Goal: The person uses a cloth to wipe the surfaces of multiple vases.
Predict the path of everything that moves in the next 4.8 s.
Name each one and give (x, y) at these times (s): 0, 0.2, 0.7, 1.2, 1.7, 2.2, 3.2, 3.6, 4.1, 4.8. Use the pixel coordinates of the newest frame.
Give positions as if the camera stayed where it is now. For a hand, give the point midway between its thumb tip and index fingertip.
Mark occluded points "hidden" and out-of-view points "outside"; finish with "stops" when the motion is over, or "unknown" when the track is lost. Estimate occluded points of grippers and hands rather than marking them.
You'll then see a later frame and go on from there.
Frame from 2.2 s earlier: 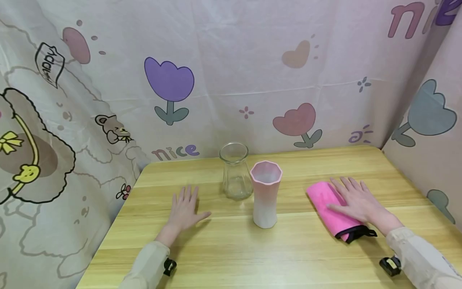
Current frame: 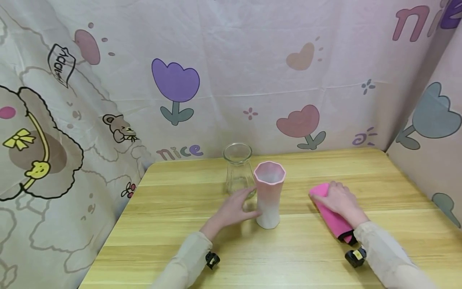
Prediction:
pink cloth with black trim: (334, 214) (333, 213) (331, 213) (333, 212) (317, 200) (297, 191) (291, 197) (295, 191) (296, 205) (299, 213)
left hand: (255, 201) (258, 200) (262, 200) (265, 203) stops
right hand: (320, 191) (321, 194) (319, 195) (312, 196) (302, 181) (287, 178) (280, 177) (284, 178) (276, 191) (274, 199)

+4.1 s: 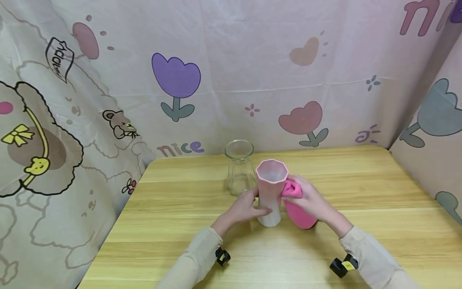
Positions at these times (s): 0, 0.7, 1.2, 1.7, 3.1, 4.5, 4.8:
pink cloth with black trim: (298, 204) (301, 211) (305, 218) (308, 210) (301, 212) (311, 213) (310, 205)
right hand: (278, 189) (276, 197) (274, 208) (281, 194) (276, 200) (283, 200) (289, 188)

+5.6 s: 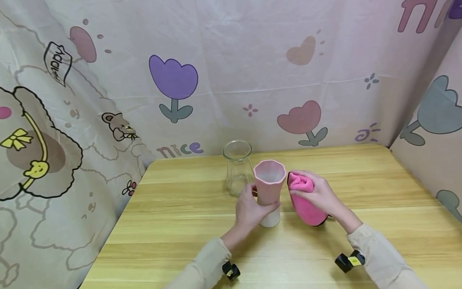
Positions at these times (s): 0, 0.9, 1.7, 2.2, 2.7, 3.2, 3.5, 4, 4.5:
pink cloth with black trim: (306, 200) (307, 205) (299, 190) (295, 204) (296, 205) (298, 212) (305, 220) (305, 194) (297, 203)
right hand: (289, 183) (288, 188) (286, 178) (276, 190) (276, 189) (273, 199) (273, 212) (286, 179) (276, 188)

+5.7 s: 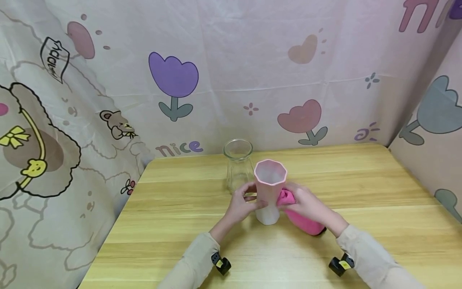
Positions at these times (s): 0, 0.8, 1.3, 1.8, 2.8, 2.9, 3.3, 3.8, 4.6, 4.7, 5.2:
pink cloth with black trim: (300, 213) (307, 217) (308, 198) (307, 199) (306, 200) (307, 200) (307, 201) (305, 202) (304, 191) (303, 188) (297, 198)
right hand: (273, 200) (276, 205) (288, 181) unknown

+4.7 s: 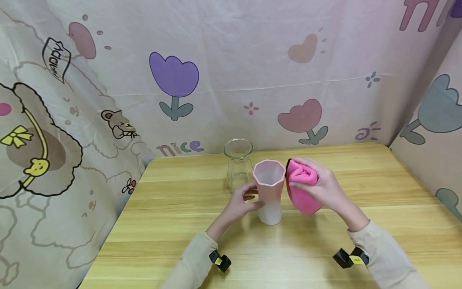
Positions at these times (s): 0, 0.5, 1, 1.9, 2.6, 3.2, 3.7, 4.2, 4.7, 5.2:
pink cloth with black trim: (303, 187) (297, 198) (300, 201) (303, 215) (304, 196) (298, 203) (299, 203) (301, 207) (308, 221) (309, 214)
right hand: (288, 173) (279, 182) (279, 187) (275, 205) (284, 183) (278, 188) (278, 189) (277, 194) (275, 213) (280, 202)

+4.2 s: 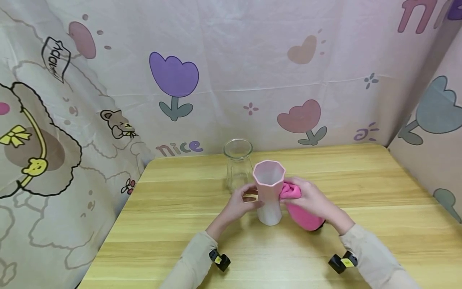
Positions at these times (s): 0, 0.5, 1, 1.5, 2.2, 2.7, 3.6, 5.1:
pink cloth with black trim: (301, 207) (308, 220) (309, 214) (307, 199) (305, 198) (306, 199) (306, 203) (300, 203)
left hand: (259, 196) (259, 196) (259, 196) (264, 193) (267, 193) (268, 193) (261, 192) (260, 198)
right hand: (276, 194) (275, 213) (280, 202) (287, 184) (287, 183) (288, 184) (288, 187) (276, 191)

